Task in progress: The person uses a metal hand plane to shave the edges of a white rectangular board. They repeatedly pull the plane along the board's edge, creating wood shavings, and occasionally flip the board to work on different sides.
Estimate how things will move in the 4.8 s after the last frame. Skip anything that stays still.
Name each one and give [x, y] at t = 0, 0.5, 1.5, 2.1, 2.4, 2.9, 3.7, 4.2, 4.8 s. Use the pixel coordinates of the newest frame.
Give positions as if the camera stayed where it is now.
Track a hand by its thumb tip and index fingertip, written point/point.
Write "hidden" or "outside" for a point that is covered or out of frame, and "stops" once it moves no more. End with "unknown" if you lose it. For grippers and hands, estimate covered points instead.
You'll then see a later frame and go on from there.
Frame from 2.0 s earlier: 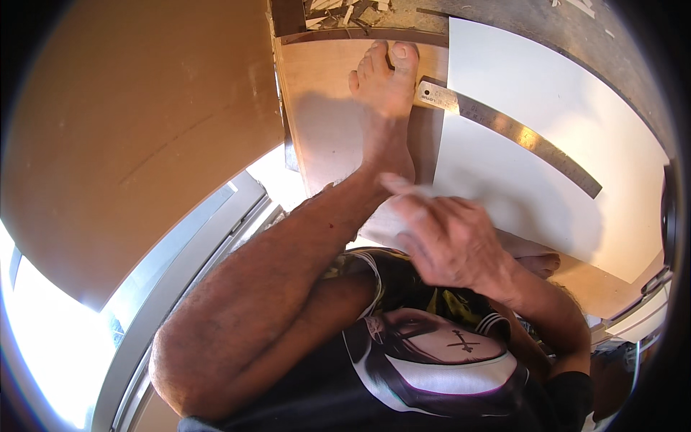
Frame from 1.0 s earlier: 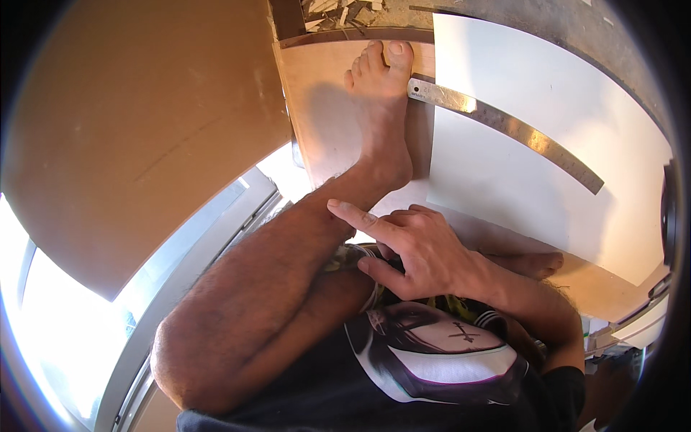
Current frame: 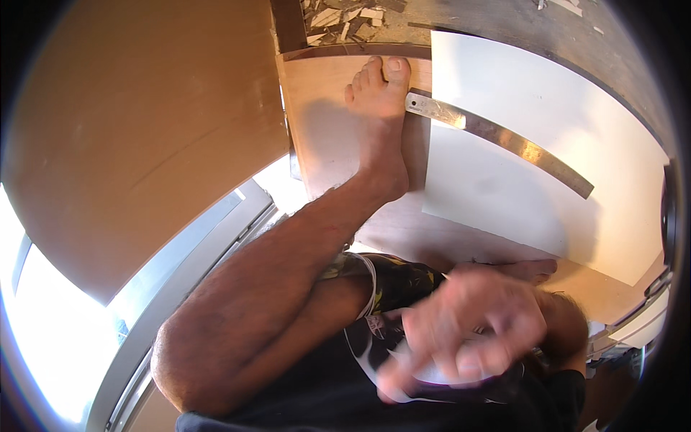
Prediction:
steel ruler: [507, 138] [507, 138] [507, 138] [507, 138] [507, 138] [507, 138] [507, 138] [516, 133] [507, 76]
left hand: [400, 63]/[401, 77] [402, 78]/[392, 74] [398, 78]/[390, 73] [396, 96]/[396, 72] [396, 100]/[397, 74] [400, 83]/[392, 71] [412, 124]/[402, 115] [433, 105]/[431, 82] [414, 69]/[392, 11]
right hand: [460, 373]/[377, 354] [402, 258]/[351, 219] [466, 400]/[400, 410] [397, 261]/[342, 230] [397, 261]/[343, 227] [407, 253]/[364, 211] [463, 196]/[475, 192] [523, 152]/[532, 146] [546, 104]/[555, 82]

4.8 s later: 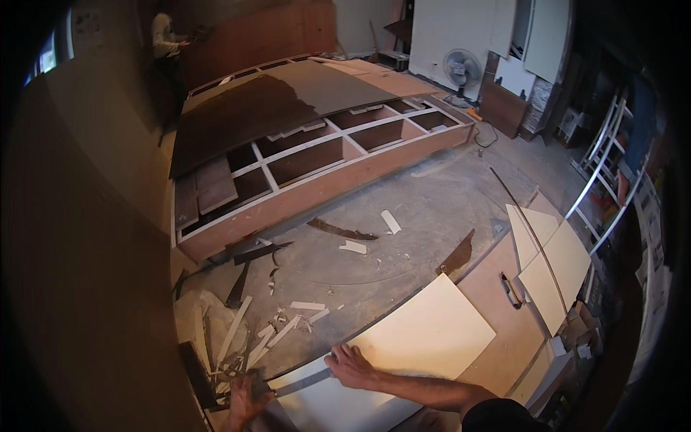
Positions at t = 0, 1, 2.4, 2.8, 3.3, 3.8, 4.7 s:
white rectangular board: [397, 351] [392, 360] [406, 362] [417, 373] [392, 373] [377, 364] [373, 363]
steel ruler: [313, 379] [442, 272] [508, 360] outside [456, 396] [412, 293] [343, 303]
left hand: [274, 399]/[254, 377] [281, 396]/[275, 402] [322, 333]/[322, 331] [368, 316]/[373, 307] [365, 314]/[369, 307] [329, 343]/[331, 338] [323, 339]/[324, 342]
right hand: [337, 374]/[333, 362] [453, 291]/[465, 294] [498, 384]/[503, 392] outside [424, 343]/[431, 342] [425, 310]/[431, 306] [379, 315]/[380, 302]

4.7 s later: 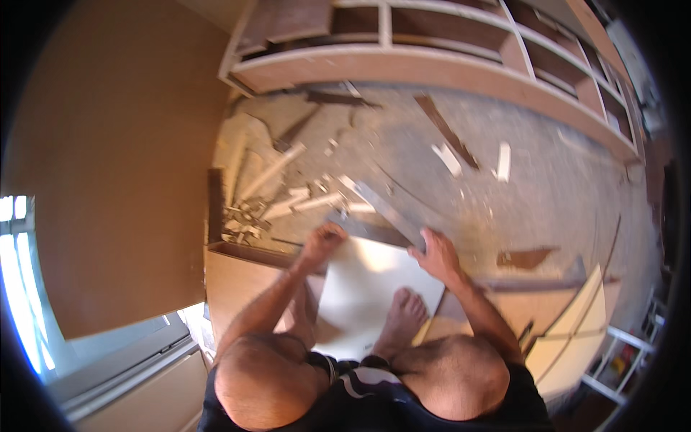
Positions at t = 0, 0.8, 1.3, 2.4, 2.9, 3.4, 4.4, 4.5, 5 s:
steel ruler: [391, 214] [371, 234] [366, 245] [359, 244] [367, 232] [364, 248] [378, 250] [380, 249] [387, 257]
left hand: [347, 235]/[347, 238] [346, 214]/[358, 223] [351, 223]/[366, 245] [345, 227]/[359, 240] [340, 212]/[334, 219] [342, 236]/[353, 238] [354, 238]/[366, 240] [355, 241]/[367, 242] [362, 245]/[374, 248]
right hand: [414, 252]/[426, 241] [390, 266]/[396, 256] [387, 273]/[392, 265] [384, 263]/[383, 255] [394, 261]/[402, 252] [376, 257]/[396, 270] [391, 257]/[410, 270] [391, 256]/[411, 269] [402, 265]/[422, 279]

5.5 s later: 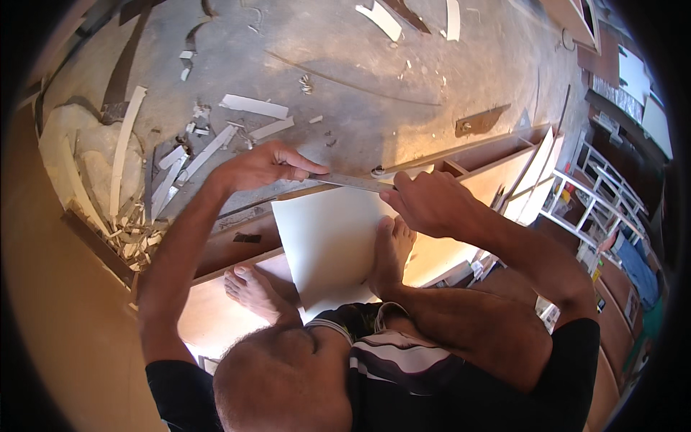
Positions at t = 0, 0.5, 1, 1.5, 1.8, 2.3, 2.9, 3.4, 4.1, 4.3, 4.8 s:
steel ruler: [354, 183] [365, 184] [374, 170] [388, 167] [410, 183] [415, 174] [412, 170] [414, 167] [293, 204] [296, 220] [299, 214]
left hand: [300, 181]/[323, 172] [316, 184]/[334, 176] [331, 172]/[348, 163] [349, 171]/[368, 164] [364, 178]/[384, 171] [367, 171]/[386, 167] [369, 167]/[386, 160] [358, 162]/[389, 159] [269, 245]/[259, 227] [280, 270]/[269, 245] [288, 258]/[275, 235]
right hand: [385, 201]/[411, 200] [396, 196]/[421, 197] [403, 182]/[423, 187] [421, 181]/[437, 187] [442, 197]/[453, 202] [440, 189]/[450, 188] [439, 185]/[446, 186] [442, 179]/[451, 182] [310, 174]/[324, 177] [303, 184]/[319, 179] [309, 176]/[322, 173]

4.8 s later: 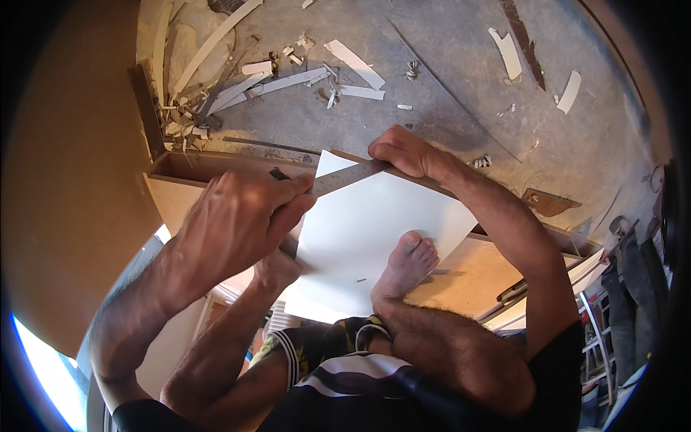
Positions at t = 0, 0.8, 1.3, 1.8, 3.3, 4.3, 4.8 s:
steel ruler: [345, 177] [343, 158] [330, 152] [325, 139] [259, 94] [547, 232] [485, 132]
left hand: [310, 202]/[313, 174] [299, 173]/[299, 153] [285, 167]/[285, 148] [261, 150]/[265, 133] [170, 252]/[163, 230] [343, 136]/[322, 139] [205, 114]/[200, 118]
right hand: [374, 154]/[386, 159] [369, 148]/[379, 153] [363, 147]/[371, 147] [363, 136]/[364, 136] [314, 141]/[333, 126] [522, 278]/[522, 277] [490, 181]/[492, 184]

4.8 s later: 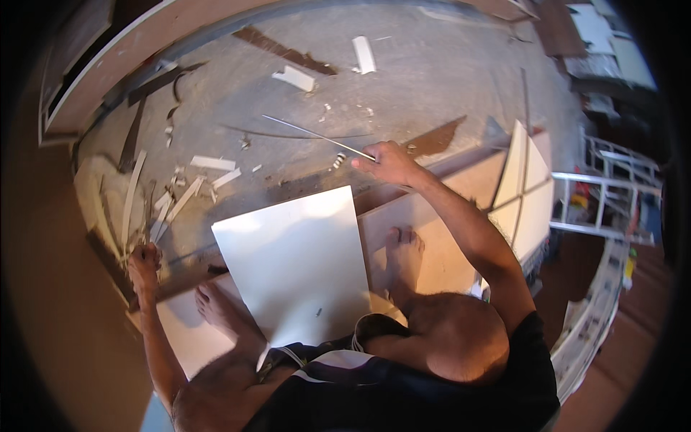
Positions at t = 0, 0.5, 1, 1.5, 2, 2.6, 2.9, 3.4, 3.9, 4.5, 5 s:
white rectangular board: [299, 270] [299, 270] [311, 303] [290, 274] [270, 280] [308, 201] [343, 222] [343, 239] [323, 280] [333, 278] [333, 278]
steel ruler: [326, 139] [300, 144] [254, 138] [248, 139] [296, 126] [448, 105] [480, 158] [473, 175] [477, 179] [281, 105] [231, 87]
left hand: [152, 244]/[151, 250] [236, 381]/[225, 381] [345, 371]/[344, 370] [329, 355]/[333, 355] [253, 380]/[255, 375] [196, 282]/[201, 281] [225, 271]/[226, 275] [235, 287]/[238, 281] [243, 297]/[242, 288] [391, 303]/[404, 278] [202, 375]/[191, 390]
right hand: [355, 166]/[366, 168] [333, 178]/[342, 176] [284, 153]/[284, 154] [268, 169]/[274, 161] [298, 150]/[308, 146] [439, 124]/[439, 134] [465, 174]/[464, 183] [461, 199]/[462, 202] [473, 195]/[476, 193] [330, 127]/[325, 109] [286, 112]/[277, 105]

